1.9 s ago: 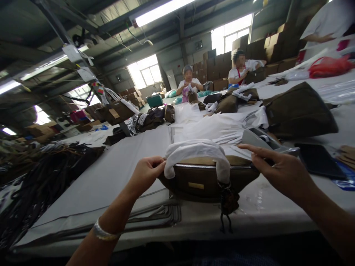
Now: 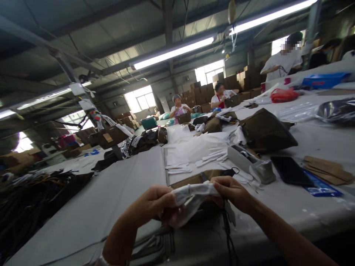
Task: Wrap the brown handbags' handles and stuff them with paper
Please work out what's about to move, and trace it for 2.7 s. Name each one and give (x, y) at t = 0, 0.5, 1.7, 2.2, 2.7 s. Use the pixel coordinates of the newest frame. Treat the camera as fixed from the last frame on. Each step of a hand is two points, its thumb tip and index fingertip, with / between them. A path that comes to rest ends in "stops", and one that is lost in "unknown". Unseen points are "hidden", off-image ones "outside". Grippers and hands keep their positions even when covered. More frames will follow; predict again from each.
brown handbag with white-wrapped handles and charm: (199, 196) (193, 189) (216, 191) (210, 185) (206, 181)
white serrated paper strip: hidden hidden hidden (224, 172) (225, 159)
left hand: (180, 191)/(183, 211) (181, 167)/(182, 173) (194, 178)/(195, 190) unknown
right hand: (211, 181)/(216, 198) (195, 193)/(187, 197) (238, 201)/(230, 199) (226, 176)/(225, 174) (231, 163)/(230, 166)

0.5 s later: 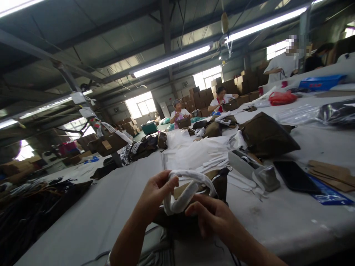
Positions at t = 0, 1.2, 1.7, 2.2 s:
brown handbag with white-wrapped handles and charm: (191, 201) (215, 204) (210, 197) (205, 192)
white serrated paper strip: hidden hidden (225, 179) (226, 165)
left hand: (178, 177)/(180, 183) (192, 189)/(193, 202) unknown
right hand: (193, 206)/(186, 209) (240, 212)/(232, 210) (227, 183)/(227, 181) (232, 170)/(231, 173)

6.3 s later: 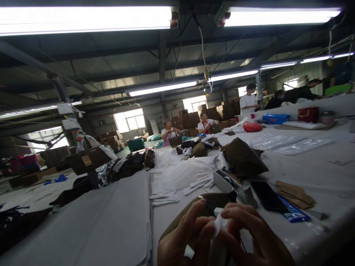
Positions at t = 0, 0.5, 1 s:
brown handbag with white-wrapped handles and charm: (200, 222) (204, 229) (197, 229)
white serrated paper strip: (220, 222) (198, 221) (236, 263)
left hand: (212, 227)/(204, 204) (185, 203)/(167, 184) (218, 225)/(213, 213)
right hand: (222, 227)/(226, 215) (219, 242)/(212, 240) (224, 235)/(221, 234)

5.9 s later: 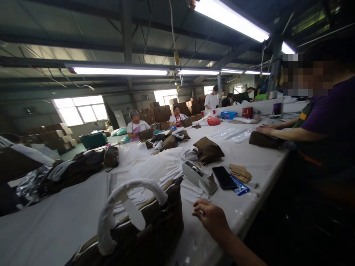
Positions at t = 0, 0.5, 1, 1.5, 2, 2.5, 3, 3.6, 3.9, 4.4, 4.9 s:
brown handbag with white-wrapped handles and charm: (139, 233) (139, 233) (139, 233) (139, 233) (139, 229) (139, 228) (138, 230) (139, 230) (139, 229) (132, 232) (133, 232)
right hand: (195, 211)/(194, 213) (188, 240)/(189, 248) outside/(182, 261) (189, 234)/(186, 234) (187, 209)/(182, 206) (183, 208)/(178, 206) (179, 210)/(175, 208) (180, 213)/(175, 210) (178, 214)/(174, 211) (175, 211)/(168, 209) (187, 211)/(185, 211)

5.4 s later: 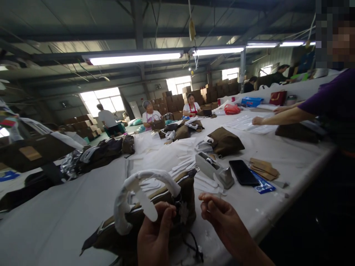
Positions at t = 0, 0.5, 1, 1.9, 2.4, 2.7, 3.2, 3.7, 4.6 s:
brown handbag with white-wrapped handles and charm: (144, 222) (152, 220) (152, 220) (152, 220) (152, 220) (152, 220) (152, 220) (152, 220) (149, 221)
left hand: (172, 208)/(169, 206) (184, 215)/(188, 213) (183, 219)/(183, 201) (187, 224)/(184, 203) unknown
right hand: (208, 203)/(202, 200) (195, 208)/(195, 203) (191, 214)/(190, 211) unknown

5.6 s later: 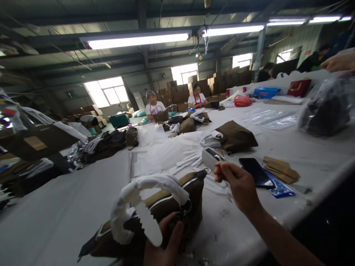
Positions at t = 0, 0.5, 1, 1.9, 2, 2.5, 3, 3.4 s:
brown handbag with white-wrapped handles and charm: (153, 224) (152, 221) (152, 218) (150, 220) (148, 220) (148, 218) (150, 228) (150, 224)
white tissue paper sheet: (177, 151) (168, 153) (195, 152) (228, 255) (224, 254) outside outside (213, 264)
right hand: (220, 164)/(212, 165) (177, 153)/(180, 151) (214, 156)/(214, 150) outside outside (249, 242)/(233, 231) (215, 239)/(208, 238) (208, 224)/(204, 235)

